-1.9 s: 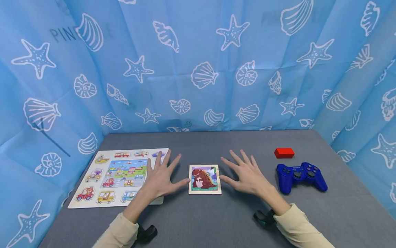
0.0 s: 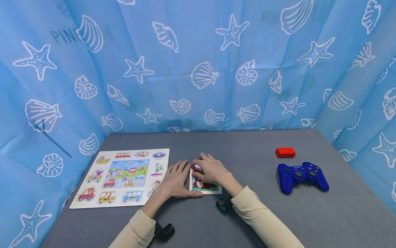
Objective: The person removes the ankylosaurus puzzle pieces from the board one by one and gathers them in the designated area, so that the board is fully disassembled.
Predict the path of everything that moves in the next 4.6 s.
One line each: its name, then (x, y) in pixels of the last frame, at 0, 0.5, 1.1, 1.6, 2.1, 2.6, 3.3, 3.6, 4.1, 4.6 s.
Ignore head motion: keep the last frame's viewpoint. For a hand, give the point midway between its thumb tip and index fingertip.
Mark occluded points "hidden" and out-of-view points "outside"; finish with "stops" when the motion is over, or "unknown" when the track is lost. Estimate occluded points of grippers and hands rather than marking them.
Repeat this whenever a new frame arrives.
purple and red corner puzzle piece: (197, 170) (197, 170) (197, 171) (197, 171) (197, 170) (198, 169) (202, 167) (210, 163) (222, 160) (226, 163)
right hand: (196, 171) (196, 171) (195, 174) (194, 172) (197, 171) (198, 170) (204, 166) (213, 162) (225, 160) (228, 162)

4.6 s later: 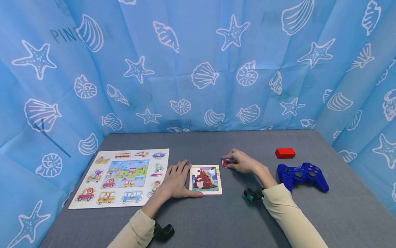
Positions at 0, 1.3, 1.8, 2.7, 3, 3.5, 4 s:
right hand: (228, 162) (224, 163) (208, 169) (203, 176) stops

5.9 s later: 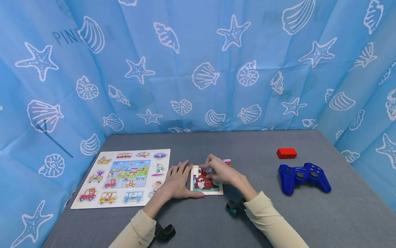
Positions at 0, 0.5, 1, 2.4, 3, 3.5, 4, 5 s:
purple and brown edge puzzle piece: (207, 170) (207, 170) (206, 171) (209, 169) (213, 165) (228, 161) (237, 161) (239, 162)
right hand: (207, 172) (208, 172) (208, 172) (210, 171) (215, 166) (231, 161) (240, 162) (239, 163)

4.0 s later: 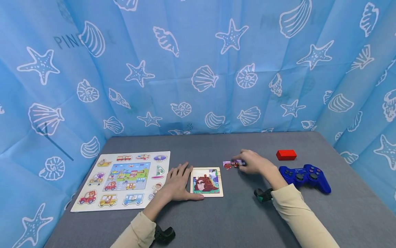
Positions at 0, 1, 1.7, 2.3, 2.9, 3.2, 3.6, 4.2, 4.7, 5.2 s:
right hand: (240, 164) (239, 165) (231, 166) (217, 174) (214, 179) (215, 179) (215, 179) (214, 177) stops

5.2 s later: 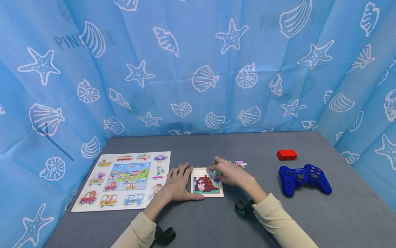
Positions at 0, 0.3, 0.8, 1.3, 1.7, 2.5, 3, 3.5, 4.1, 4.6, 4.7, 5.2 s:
green and white corner puzzle piece: (214, 174) (214, 173) (220, 171) (238, 164) (245, 163) (251, 163) (252, 163) hidden hidden (252, 164) stops
right hand: (215, 175) (215, 173) (222, 171) (238, 165) (247, 164) (252, 165) (253, 165) (248, 160) (230, 162) (213, 166) (209, 169) (199, 180)

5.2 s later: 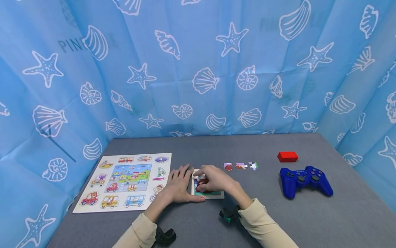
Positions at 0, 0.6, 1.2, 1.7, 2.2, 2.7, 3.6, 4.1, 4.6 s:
blue and pink edge puzzle piece: (198, 183) (198, 182) (198, 182) (198, 182) (204, 179) (214, 177) (230, 177) stops
right hand: (200, 182) (201, 182) (200, 183) (201, 181) (207, 178) (217, 177) (231, 178) stops

